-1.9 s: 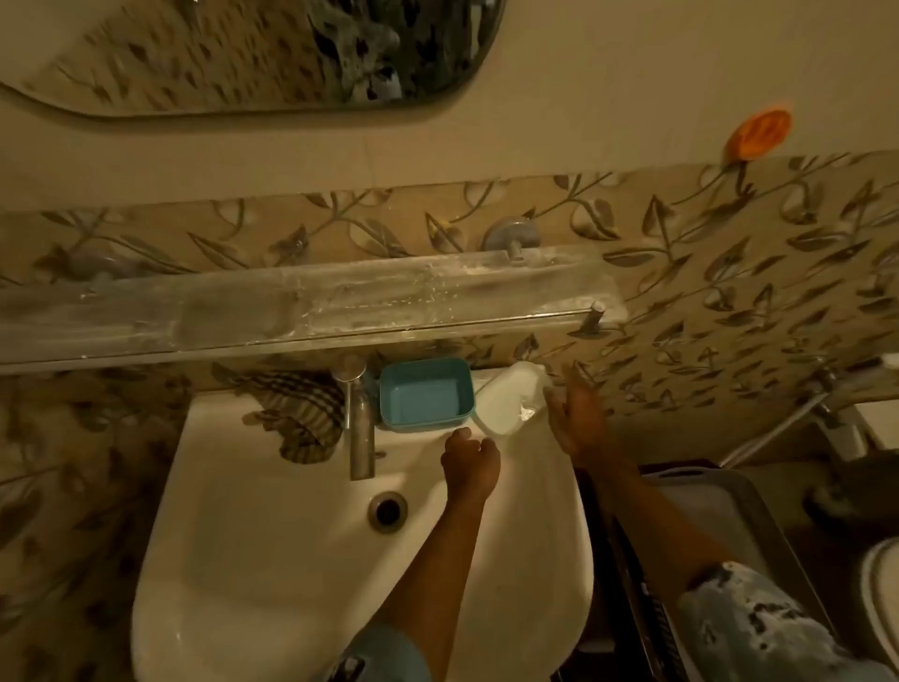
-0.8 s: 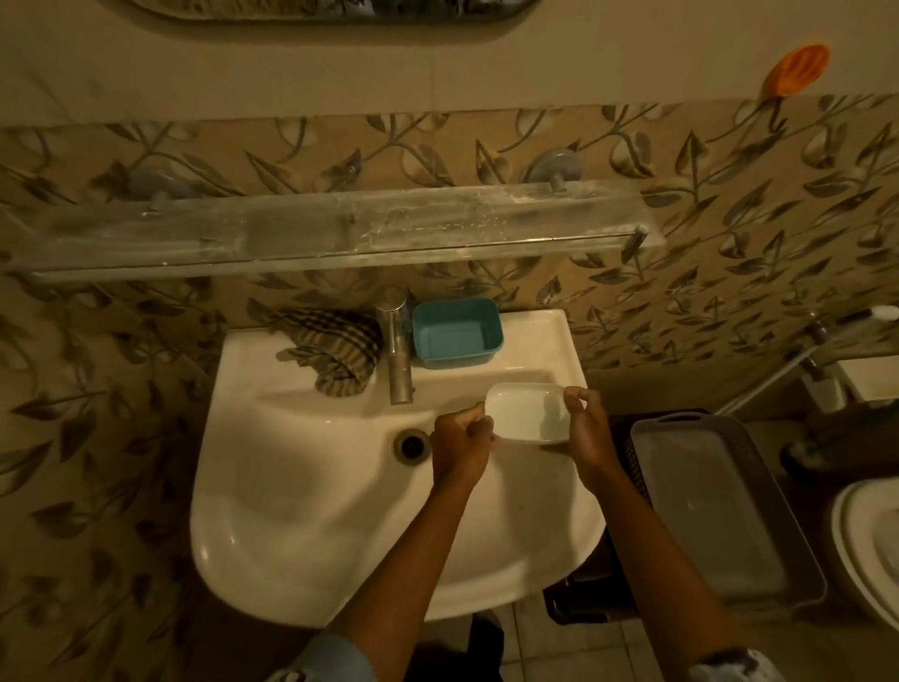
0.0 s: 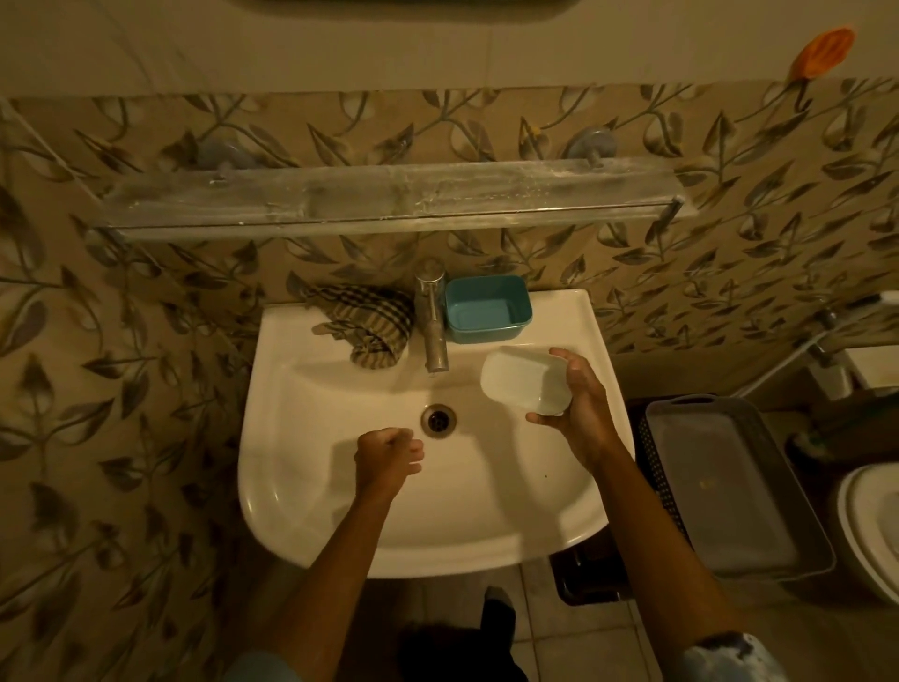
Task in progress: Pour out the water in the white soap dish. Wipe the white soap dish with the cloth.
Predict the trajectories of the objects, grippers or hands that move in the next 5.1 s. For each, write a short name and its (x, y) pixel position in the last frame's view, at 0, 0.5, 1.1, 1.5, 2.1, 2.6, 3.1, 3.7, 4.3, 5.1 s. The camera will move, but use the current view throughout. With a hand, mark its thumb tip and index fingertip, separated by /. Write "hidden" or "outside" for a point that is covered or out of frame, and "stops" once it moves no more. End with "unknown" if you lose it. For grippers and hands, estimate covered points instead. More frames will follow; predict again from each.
white soap dish: (525, 381) (537, 366) (546, 340) (541, 322) (526, 290) (496, 356) (505, 374) (550, 381) (549, 375) (551, 439)
checked cloth: (367, 322) (367, 322) (367, 322) (367, 322) (367, 322) (367, 322) (367, 322) (380, 313) (368, 343) (512, 423)
left hand: (408, 436)/(415, 438) (379, 454)/(384, 453) (384, 462)/(391, 461) (386, 464)/(392, 462) (384, 468)/(391, 468) (386, 462)/(394, 461) (389, 438)/(396, 437) (396, 343)/(379, 289) (378, 346)/(357, 334) (514, 424)/(498, 393)
right hand: (563, 361)/(549, 352) (576, 346)/(563, 333) (586, 322)/(569, 307) (583, 307)/(560, 290) (556, 292)/(542, 265) (512, 370)/(505, 355) (515, 384)/(511, 369) (575, 375)/(575, 354) (582, 374)/(560, 364) (555, 433)/(513, 402)

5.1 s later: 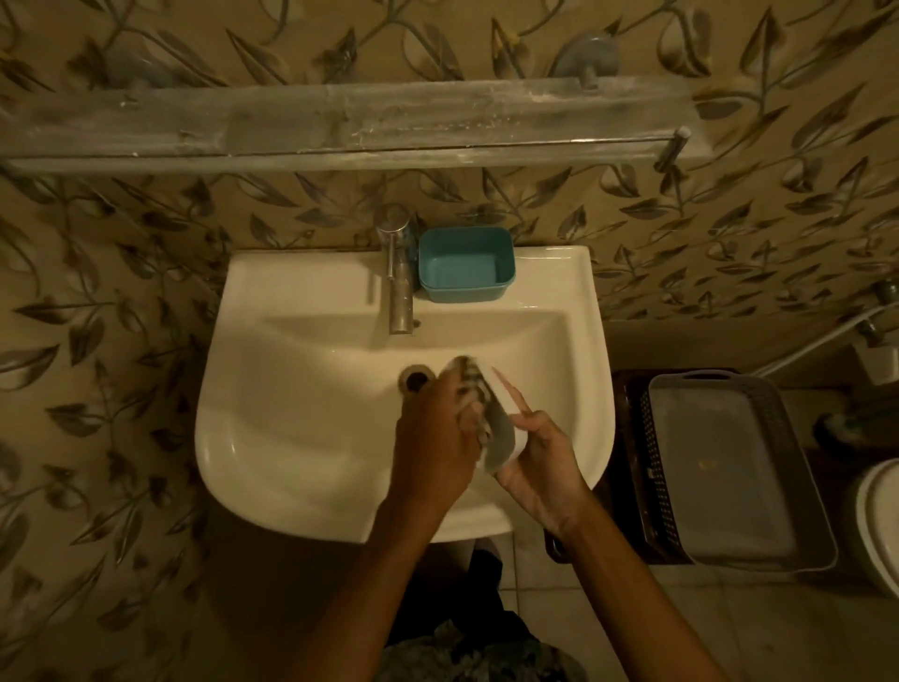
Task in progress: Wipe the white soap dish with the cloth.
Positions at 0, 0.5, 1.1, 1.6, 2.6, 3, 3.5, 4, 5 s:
white soap dish: (501, 420) (514, 440) (509, 427) (502, 403) (502, 397) (522, 416) (505, 424) (492, 400) (511, 424)
checked cloth: (471, 397) (480, 407) (487, 436) (505, 505) (523, 472) (508, 443) (485, 433) (504, 505) (498, 431)
left hand: (468, 399)/(456, 363) (481, 439)/(497, 402) (480, 447)/(482, 410) (522, 449)/(538, 453) (519, 452)/(524, 450) (515, 413)/(508, 389) (472, 415)/(463, 402) (515, 442)/(529, 456) (484, 434)/(491, 397)
right hand: (500, 416)/(472, 374) (526, 408)/(489, 407) (522, 404)/(494, 386) (525, 398)/(501, 374) (532, 385)/(503, 374) (533, 383)/(493, 390) (513, 395)/(486, 380) (524, 389)/(494, 374) (528, 401)/(482, 395)

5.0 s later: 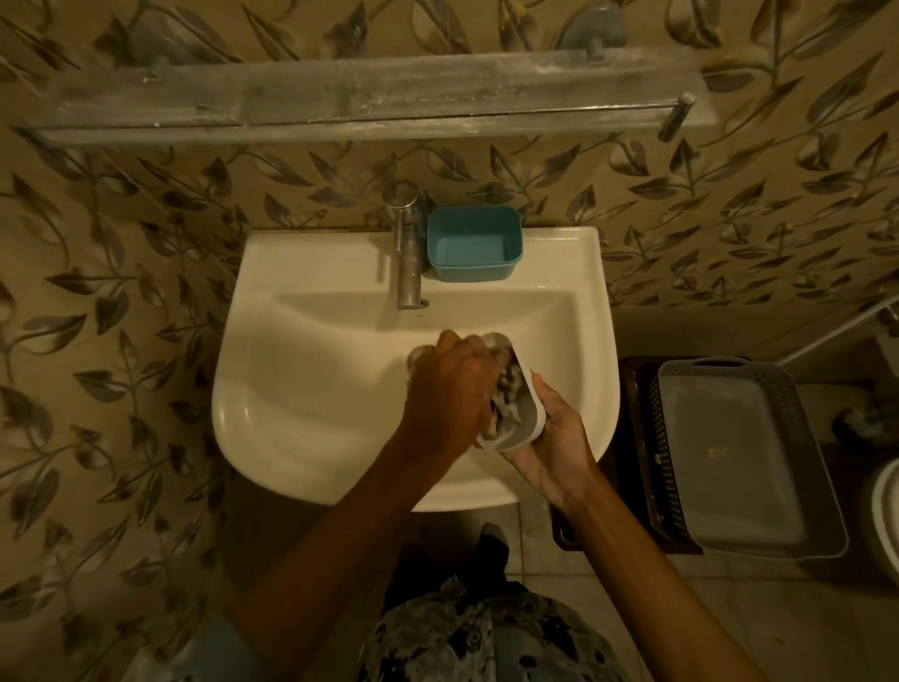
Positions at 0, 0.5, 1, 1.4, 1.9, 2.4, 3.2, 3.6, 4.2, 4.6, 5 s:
white soap dish: (514, 395) (511, 376) (502, 375) (494, 372) (505, 393) (487, 404) (501, 438) (503, 426) (515, 400) (515, 364) (499, 406)
checked cloth: (497, 391) (532, 414) (485, 371) (489, 434) (474, 407) (417, 404) (468, 426) (477, 479) (455, 414) (486, 414) (467, 378)
left hand: (487, 405)/(495, 369) (523, 422)/(537, 413) (468, 378)/(461, 363) (502, 398)/(500, 411) (473, 362)/(483, 368) (462, 452)/(481, 433) (454, 446)/(463, 424) (500, 440)/(506, 435) (429, 372)/(439, 379) (460, 392)/(464, 365) (472, 356)/(454, 314)
right hand: (531, 373)/(486, 368) (543, 370)/(502, 371) (523, 355)/(490, 338) (522, 364)/(492, 344) (513, 378)/(487, 353) (501, 382)/(470, 372) (496, 398)/(476, 424) (504, 396)/(478, 417) (520, 375)/(499, 377) (501, 349)/(505, 346) (500, 369)/(489, 354)

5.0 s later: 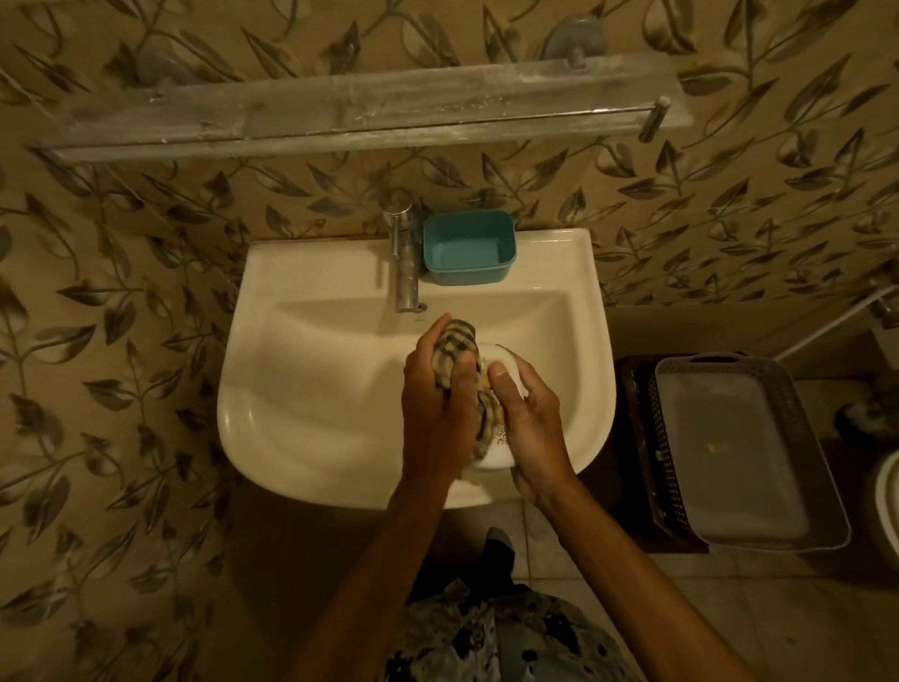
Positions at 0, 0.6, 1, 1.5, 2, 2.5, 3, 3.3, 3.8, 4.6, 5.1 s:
white soap dish: (496, 401) (505, 398) (516, 378) (494, 397) (475, 406) (467, 396) (461, 384) (475, 430) (488, 389) (472, 363) (482, 350)
checked cloth: (464, 374) (475, 377) (495, 424) (462, 387) (429, 383) (416, 430) (410, 443) (419, 436) (451, 439) (422, 379) (427, 367)
left hand: (468, 352)/(450, 313) (475, 351)/(464, 311) (501, 417)/(474, 366) (457, 371)/(442, 331) (433, 356)/(412, 316) (456, 413)/(422, 373) (448, 424)/(382, 391) (396, 407)/(393, 370) (453, 438)/(402, 393) (397, 356)/(378, 312) (402, 339)/(384, 301)
right hand: (496, 365)/(486, 351) (510, 360)/(501, 343) (541, 354)/(541, 339) (505, 358)/(505, 336) (473, 363)/(467, 338) (474, 375)/(465, 346) (487, 372)/(486, 352) (497, 382)/(499, 359) (535, 342)/(533, 333) (513, 304)/(506, 293) (531, 301)/(520, 287)

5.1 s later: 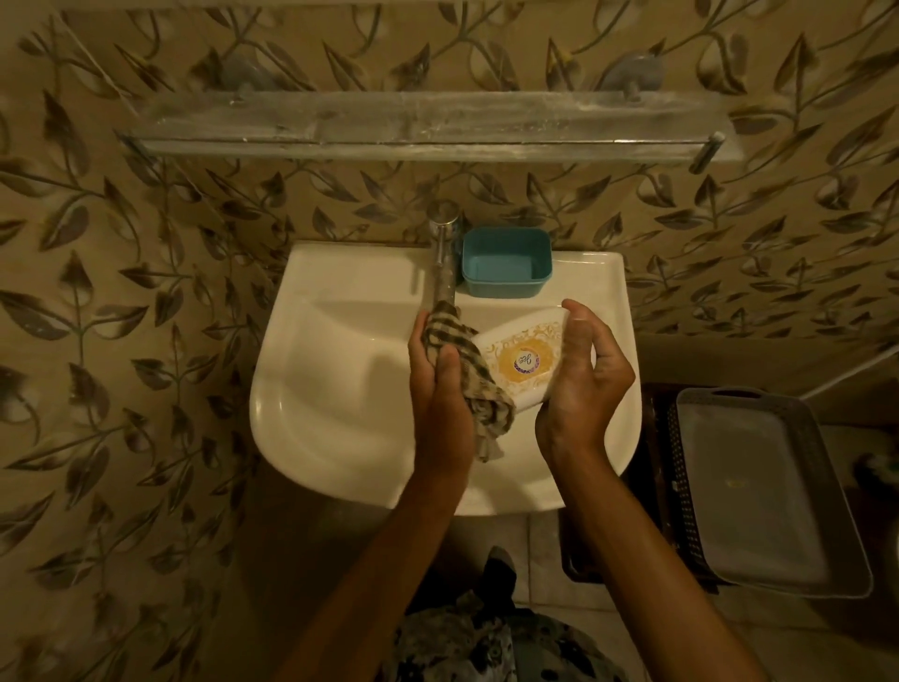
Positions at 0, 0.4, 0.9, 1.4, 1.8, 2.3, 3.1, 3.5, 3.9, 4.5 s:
white soap dish: (523, 360) (513, 350) (536, 359) (514, 409) (517, 405) (527, 396) (519, 427) (506, 397) (530, 427) (527, 423)
checked cloth: (469, 371) (474, 395) (485, 435) (463, 384) (477, 406) (488, 412) (466, 406) (464, 422) (471, 422) (481, 441)
left hand: (450, 341)/(432, 305) (494, 376)/(442, 341) (501, 436)/(457, 379) (468, 367)/(438, 312) (480, 385)/(451, 324) (499, 399)/(464, 335) (473, 377)/(436, 326) (466, 400)/(413, 356) (481, 394)/(480, 345) (497, 431)/(466, 377)
right hand: (575, 316)/(564, 302) (537, 319)/(551, 312) (556, 329)/(560, 293) (507, 369)/(510, 326) (516, 372)/(522, 328) (526, 369)/(547, 341) (511, 388)/(511, 352) (519, 398)/(525, 377) (540, 398)/(532, 384) (546, 390)/(544, 386)

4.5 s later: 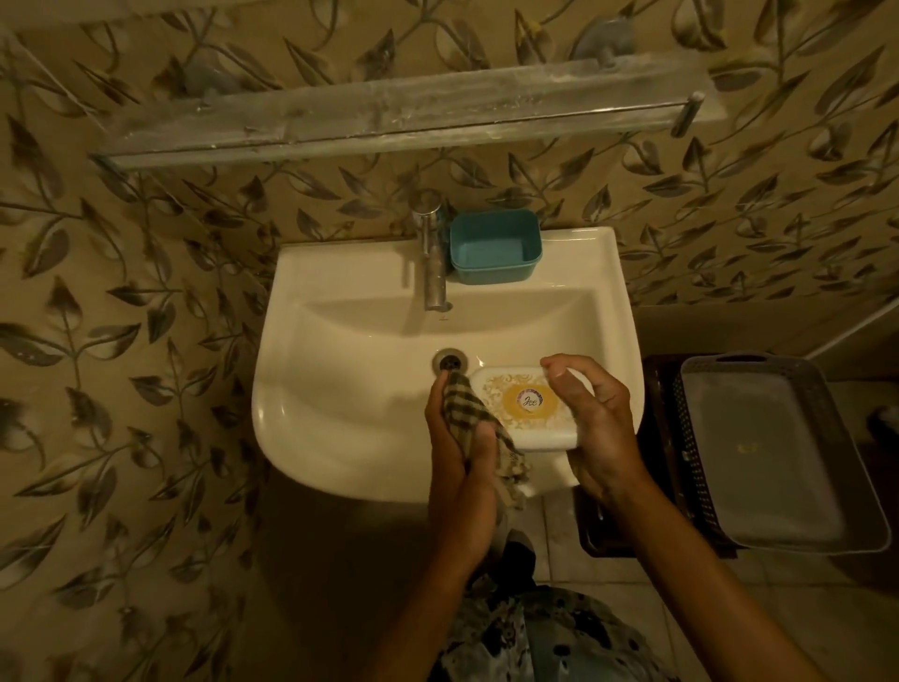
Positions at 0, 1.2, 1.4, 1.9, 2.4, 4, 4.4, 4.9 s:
white soap dish: (525, 406) (512, 378) (522, 388) (500, 366) (524, 414) (510, 402) (481, 380) (437, 347)
checked cloth: (479, 429) (479, 433) (485, 437) (481, 437) (491, 412) (383, 336) (377, 294) (370, 248)
left hand: (494, 417)/(459, 366) (470, 400)/(444, 369) (488, 423)/(445, 369) (542, 454)/(549, 392) (494, 414)/(483, 345) (362, 300)/(361, 306) unknown
right hand: (541, 372)/(539, 368) (569, 345)/(514, 323) (577, 349)/(505, 342) (547, 349)/(465, 374) (550, 358)/(481, 371) (543, 355)/(491, 363) unknown

